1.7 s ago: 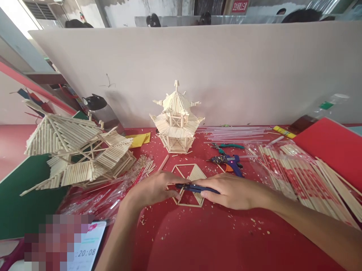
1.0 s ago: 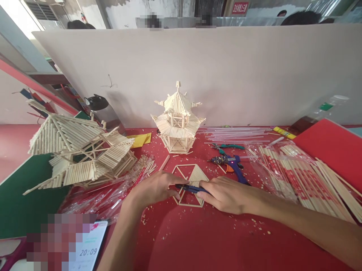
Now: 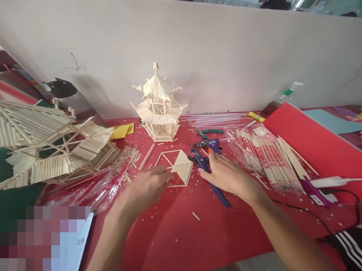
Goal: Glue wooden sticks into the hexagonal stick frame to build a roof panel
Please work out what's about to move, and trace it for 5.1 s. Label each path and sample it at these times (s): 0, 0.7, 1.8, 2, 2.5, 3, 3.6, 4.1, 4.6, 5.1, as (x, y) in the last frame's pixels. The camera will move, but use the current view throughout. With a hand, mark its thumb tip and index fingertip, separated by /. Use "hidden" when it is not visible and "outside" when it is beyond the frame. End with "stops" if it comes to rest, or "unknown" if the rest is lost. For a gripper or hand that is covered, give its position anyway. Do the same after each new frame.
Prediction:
blue hot glue gun: (210, 145) (210, 145) (210, 145) (210, 145) (210, 145) (210, 145) (211, 145) (223, 139) (216, 142) (218, 141)
short wooden stick piece: (171, 166) (185, 172) (177, 168) (176, 166) (175, 169) (175, 171) (174, 170) (175, 171) hidden hidden
left hand: (167, 182)/(173, 184) (180, 175)/(186, 175) (171, 171)/(178, 170) (168, 173)/(177, 169) (170, 176)/(177, 173) (170, 175)/(174, 176) (170, 173)/(170, 174) (171, 173)/(172, 175) (168, 174)/(171, 174) (168, 174)/(173, 175)
right hand: (202, 168)/(208, 162) (192, 174)/(188, 162) (180, 168)/(178, 172) (180, 169)/(177, 172) (206, 149)/(203, 148) (220, 144)/(219, 144) (211, 148)/(218, 148) (222, 145)/(228, 145) (216, 146)/(225, 147) (209, 150)/(223, 131)

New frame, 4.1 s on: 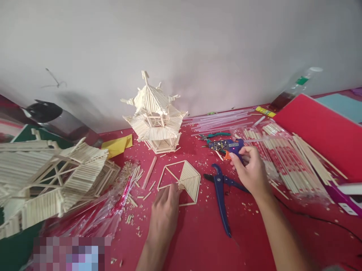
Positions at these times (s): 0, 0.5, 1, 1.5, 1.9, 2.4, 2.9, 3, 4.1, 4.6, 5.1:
blue hot glue gun: (232, 147) (224, 151) (226, 149) (226, 152) (226, 155) (219, 173) (212, 167) (215, 168) (213, 198) (215, 198) (218, 192)
left hand: (177, 192)/(179, 193) (174, 192)/(178, 192) (174, 192)/(180, 194) (175, 192)/(181, 192) (172, 190)/(176, 190) (173, 195)/(177, 200) (173, 198)/(180, 198) (174, 197)/(181, 198) (175, 194)/(179, 197) stops
right hand: (231, 155)/(239, 153) (225, 157)/(235, 157) (217, 162)/(231, 138) unknown

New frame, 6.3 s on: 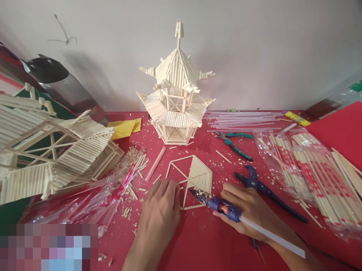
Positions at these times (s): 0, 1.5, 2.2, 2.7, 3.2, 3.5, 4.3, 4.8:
blue hot glue gun: (222, 207) (229, 200) (248, 168) (227, 156) (220, 150) stops
left hand: (172, 192)/(178, 195) (174, 191)/(179, 196) (179, 191)/(184, 194) (186, 190)/(191, 193) (181, 193)/(191, 193) (183, 191)/(191, 192) (168, 195)/(180, 188) (170, 196)/(181, 191)
right hand: (216, 207)/(224, 207) (221, 209)/(230, 212) (238, 184)/(234, 184) (231, 163)/(231, 162) (223, 158)/(228, 158) (226, 159)/(231, 157) (194, 188)/(194, 193) (193, 189)/(196, 195)

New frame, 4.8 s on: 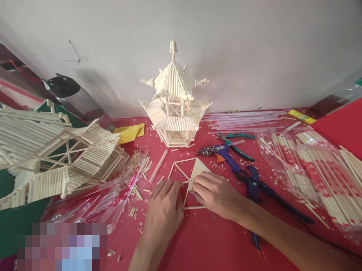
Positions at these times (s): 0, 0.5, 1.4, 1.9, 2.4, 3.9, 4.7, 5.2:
left hand: (173, 196)/(183, 191) (189, 191)/(192, 188) (174, 190)/(182, 184) (173, 187)/(180, 187) (173, 187)/(180, 187) (177, 188)/(180, 190) (181, 193)/(181, 188) (181, 193)/(181, 189)
right hand: (195, 190)/(197, 196) (210, 184)/(201, 184) (201, 187)/(199, 184) (194, 187)/(193, 189) stops

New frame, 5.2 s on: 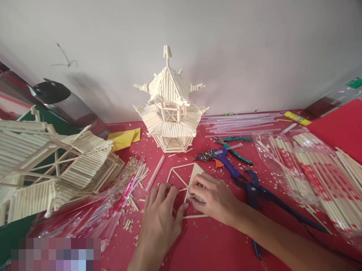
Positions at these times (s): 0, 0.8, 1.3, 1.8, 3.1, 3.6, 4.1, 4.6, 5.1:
hexagonal stick frame: (188, 188) (189, 189) (188, 190) (187, 198) stops
short wooden stick piece: hidden hidden hidden hidden (212, 209) (210, 219) (210, 228) (213, 236) (210, 233)
left hand: (180, 202)/(179, 197) (175, 198)/(179, 195) (145, 189)/(150, 186) (151, 188)/(152, 188) (197, 217)/(200, 211) (199, 226)/(205, 223) (209, 227)/(207, 235) (207, 240)/(209, 234) (204, 235)/(210, 227)
right hand: (191, 194)/(194, 197) (206, 188)/(199, 188) (212, 219)/(193, 198) (211, 224)/(192, 207) (217, 209)/(217, 202) (219, 225)/(217, 212) (221, 250)/(215, 228) (224, 250)/(216, 242) (220, 243)/(218, 236)

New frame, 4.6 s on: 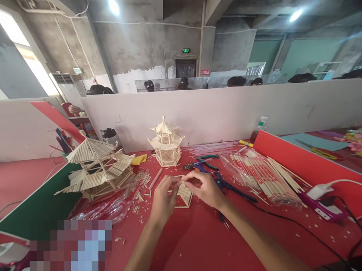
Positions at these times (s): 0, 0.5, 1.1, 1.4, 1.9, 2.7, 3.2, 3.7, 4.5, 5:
left hand: (179, 182)/(182, 184) (179, 184)/(183, 183) (172, 183)/(176, 186) (167, 186)/(170, 187) (173, 191)/(175, 194) (157, 183)/(158, 185) (142, 181)/(143, 183) (142, 180)/(143, 182) (175, 184)/(178, 186) (175, 187)/(179, 188)
right hand: (185, 182)/(183, 182) (184, 182)/(185, 182) (190, 177)/(189, 174) (205, 171)/(204, 171) (182, 195)/(176, 197) (183, 196)/(178, 198) (182, 195)/(177, 196) (182, 195)/(177, 196) (181, 184)/(181, 186) (182, 188)/(182, 188)

